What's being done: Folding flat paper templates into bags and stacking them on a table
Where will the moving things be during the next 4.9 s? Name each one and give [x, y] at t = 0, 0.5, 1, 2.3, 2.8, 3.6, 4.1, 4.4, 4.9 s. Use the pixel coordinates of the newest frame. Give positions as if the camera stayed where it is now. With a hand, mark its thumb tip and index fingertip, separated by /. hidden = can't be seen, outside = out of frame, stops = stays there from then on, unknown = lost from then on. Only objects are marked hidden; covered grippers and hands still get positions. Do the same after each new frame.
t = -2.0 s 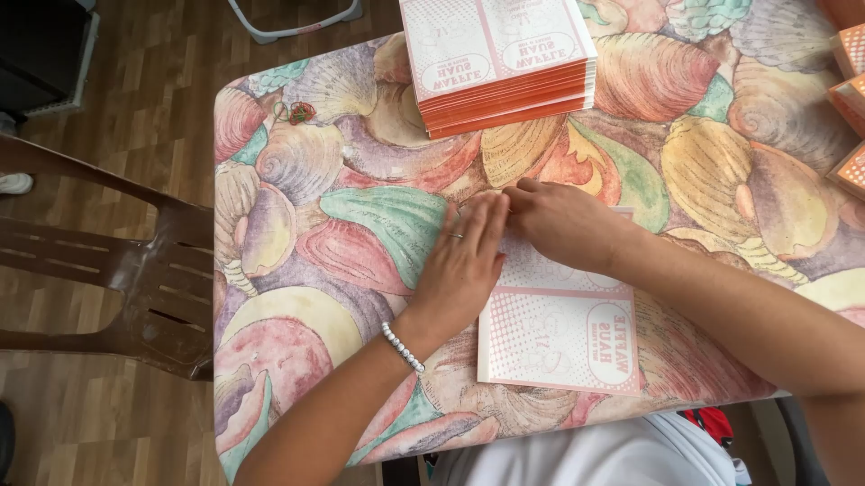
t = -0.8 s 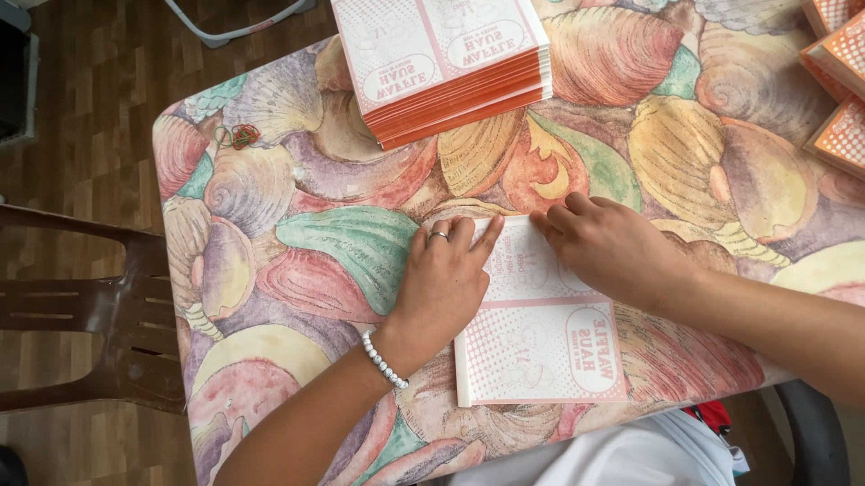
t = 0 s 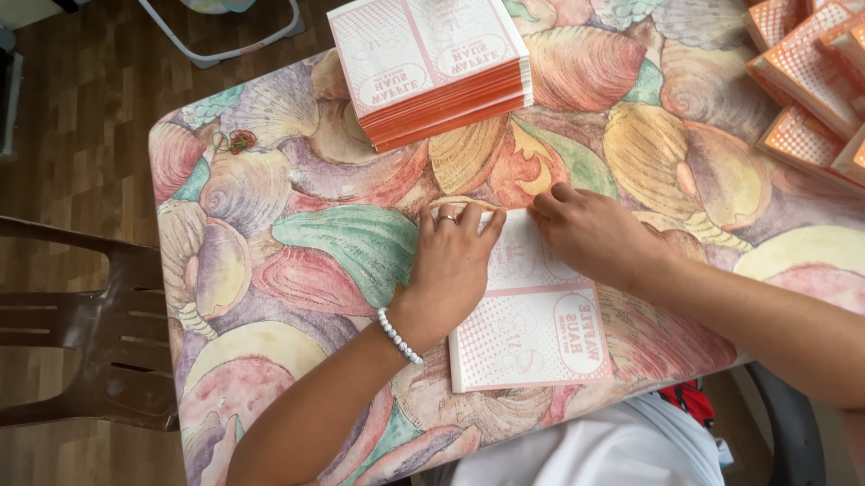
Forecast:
orange and white Waffle Haus paper template: [527, 297] [524, 297] [526, 297] [561, 187] [533, 222] [541, 205] [536, 218] [533, 224] [476, 239]
left hand: [470, 248]/[499, 213] [481, 241]/[503, 212] [465, 239]/[477, 219] [477, 214]/[486, 198] [452, 190]/[445, 168] [483, 229]/[472, 192] [465, 218]/[468, 197] [461, 216]/[468, 203] [447, 217]/[451, 206]
right hand: [560, 222]/[552, 223] [563, 214]/[559, 212] [513, 236]/[507, 233] [596, 181]/[595, 160] [612, 213]/[585, 168] [534, 211]/[540, 138] [525, 229]/[535, 160] [521, 234]/[528, 169] [527, 247]/[531, 222]

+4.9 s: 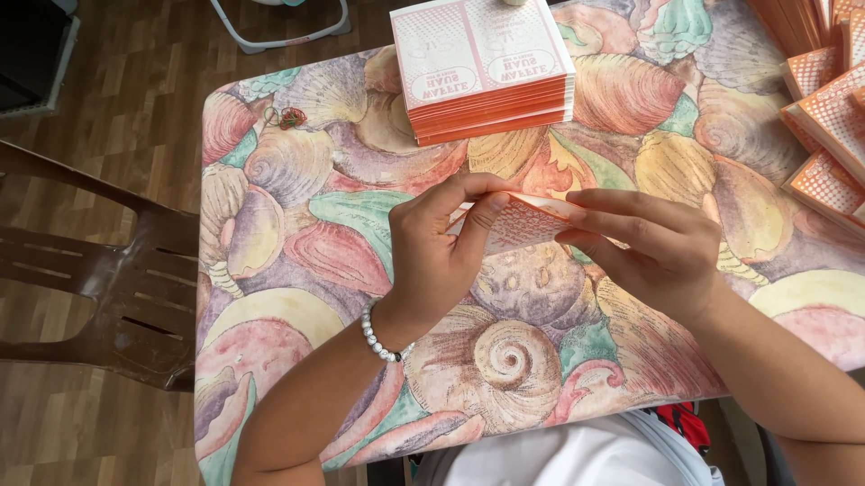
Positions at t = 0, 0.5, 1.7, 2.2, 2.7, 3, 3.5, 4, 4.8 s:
orange and white Waffle Haus paper template: [520, 223] [532, 235] [556, 225] [546, 241] [517, 239] [533, 243] [552, 225] [549, 233] [583, 235]
left hand: [500, 196]/[504, 188] [504, 198]/[504, 198] [501, 199]/[505, 201] [501, 216]/[502, 208] [475, 199]/[470, 198] [483, 200]/[483, 197] [500, 196]/[507, 202] [492, 201]/[498, 204] [505, 214]/[506, 214]
right hand: [563, 239]/[573, 215] [583, 269]/[584, 230] [610, 217]/[627, 188] [610, 232]/[603, 220] [578, 269]/[578, 236] [592, 213]/[593, 188] [605, 205]/[611, 197] [611, 228]/[621, 197] [564, 166]/[570, 125]

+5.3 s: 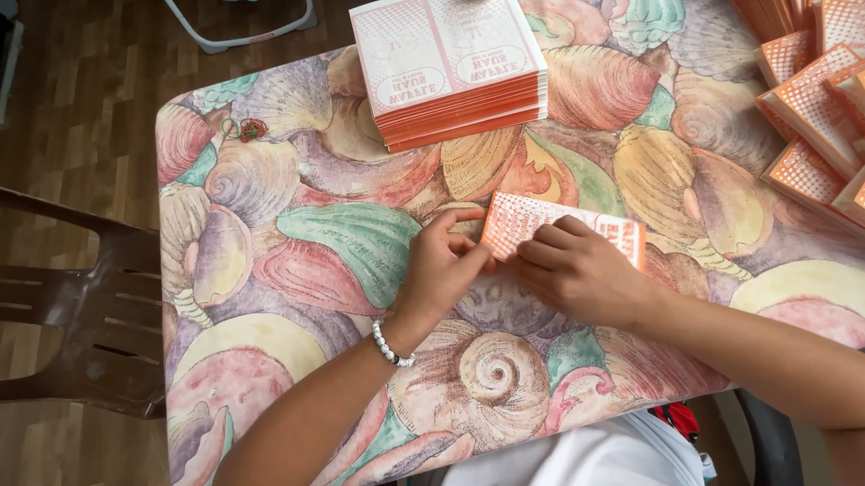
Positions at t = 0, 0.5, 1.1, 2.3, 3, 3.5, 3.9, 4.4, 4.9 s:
orange and white Waffle Haus paper template: [561, 229] [570, 237] [571, 242] [561, 257] [567, 251] [568, 249] [557, 247] [566, 247] [556, 249]
left hand: [490, 252]/[490, 217] [519, 274]/[529, 233] [517, 279]/[530, 223] [514, 290]/[533, 225] [513, 289]/[525, 231] [519, 289]/[531, 229] [518, 290]/[528, 230] [522, 230]/[516, 212] [542, 210]/[534, 207]
right hand: [512, 266]/[520, 268] [547, 292]/[539, 289] [619, 283]/[602, 273] [565, 229]/[561, 225] [626, 302]/[617, 299] [628, 294]/[613, 294] [567, 243]/[543, 211] [636, 223]/[617, 205] [556, 212]/[573, 212]

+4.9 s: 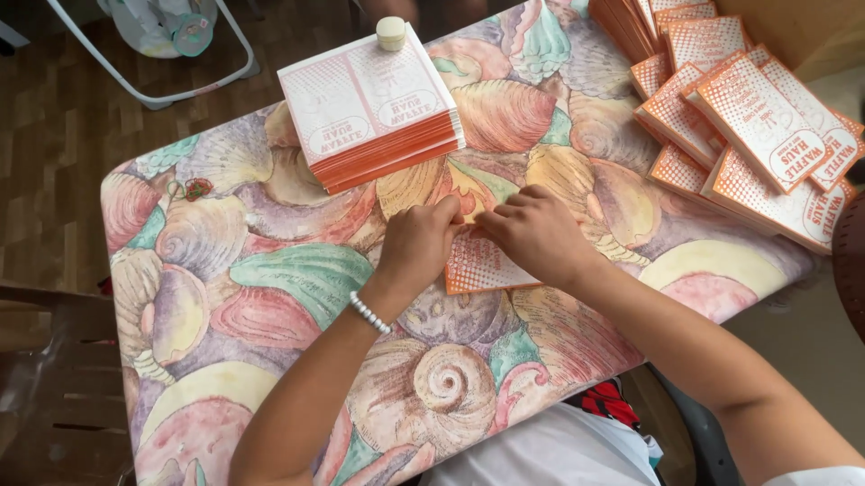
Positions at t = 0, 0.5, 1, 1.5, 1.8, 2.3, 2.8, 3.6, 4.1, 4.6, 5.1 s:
orange and white Waffle Haus paper template: [497, 259] [498, 235] [558, 248] [754, 94] hidden hidden hidden hidden hidden hidden hidden
orange and white Waffle Haus paper template: [366, 94] [366, 94] [366, 94] [366, 94] [366, 94] [354, 92] [357, 87] [355, 86] [354, 92] stops
left hand: [464, 229]/[457, 227] [450, 224]/[442, 240] [485, 248]/[462, 247] [353, 155]/[322, 121] [359, 171]/[343, 144] [332, 145]/[315, 125] [335, 149]/[310, 147] [329, 142]/[325, 143] [325, 142]/[307, 117] [321, 139]/[296, 104] [324, 146]/[284, 98]
right hand: [472, 230]/[487, 228] [524, 219]/[527, 184] [555, 231]/[565, 233] outside [435, 97]/[417, 50] [356, 131]/[354, 135] [350, 117]/[367, 119] [356, 136]/[354, 128] [352, 138]/[350, 130] [352, 133]/[351, 128] [351, 146]/[322, 94]

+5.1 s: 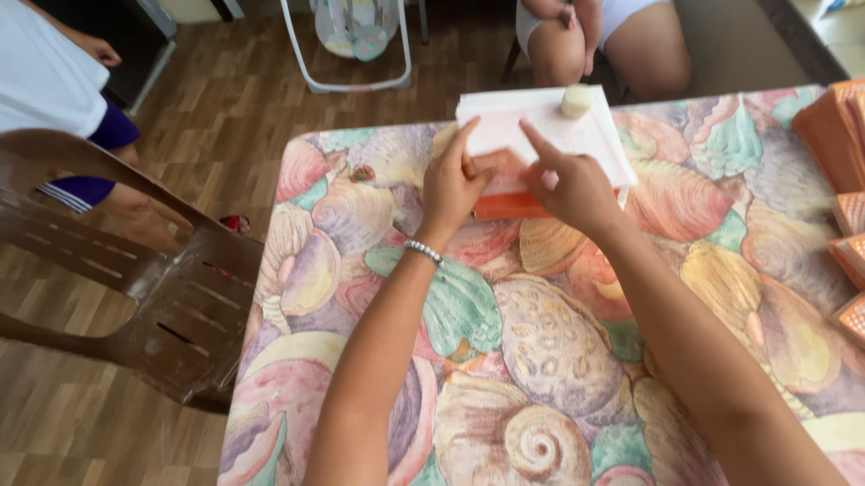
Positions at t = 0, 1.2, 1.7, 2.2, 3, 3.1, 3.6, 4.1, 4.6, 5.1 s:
orange and white Waffle Haus paper template: [546, 139] [533, 132] [538, 208] [616, 241] [611, 254] [613, 249] [610, 249] [605, 252] [574, 263] [590, 385]
small cream-colored jar: [577, 101] [609, 76] [595, 95] stops
left hand: [493, 175]/[480, 125] [461, 166]/[474, 155] [452, 249]/[459, 238] [527, 243]/[525, 229] [521, 242]/[517, 210] [520, 242]/[519, 238] [519, 244]/[520, 217] [515, 249]/[521, 251] [514, 252]/[519, 256] [534, 353]/[543, 335]
right hand: [524, 185]/[521, 132] [598, 82]/[615, 45] [592, 182]/[601, 152] [649, 256]/[656, 237] [655, 261]/[682, 215] [655, 262]/[673, 225] [648, 264]/[665, 245] [644, 269]/[650, 254] [577, 249]/[605, 196] [602, 283]/[608, 287]

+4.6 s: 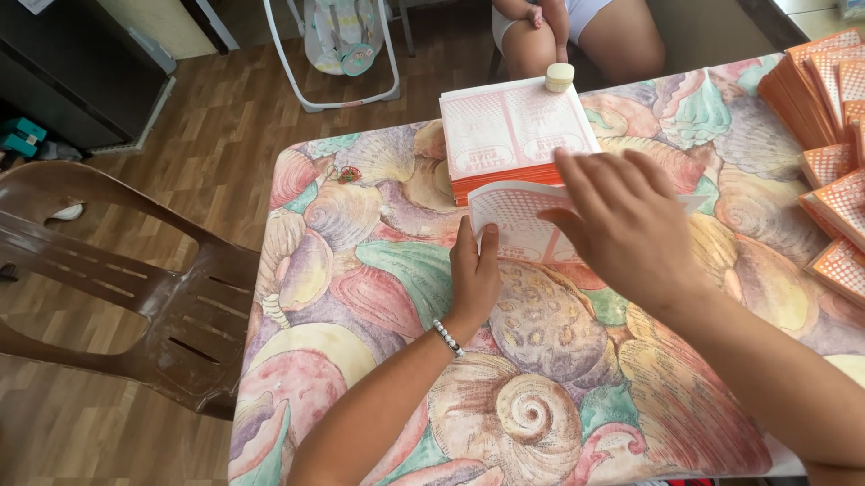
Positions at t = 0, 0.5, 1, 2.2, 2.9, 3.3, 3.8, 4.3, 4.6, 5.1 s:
orange and white Waffle Haus paper template: [541, 223] [564, 332] [567, 333] [567, 336] stops
left hand: [491, 225]/[498, 229] [512, 313]/[523, 298] [489, 274]/[492, 270] [483, 282]/[492, 285] [487, 285]/[495, 286] [485, 286]/[494, 287] [482, 291]/[497, 279] [493, 312]/[503, 281] [490, 313]/[502, 282] [487, 309]/[509, 277]
right hand: [544, 211]/[562, 157] [571, 241]/[579, 245] [527, 272]/[526, 270] [541, 283]/[533, 282] [546, 287]/[523, 282] [547, 288]/[521, 282] [546, 290]/[527, 286] [563, 282]/[560, 289] [566, 282]/[569, 287] [608, 281]/[599, 283]

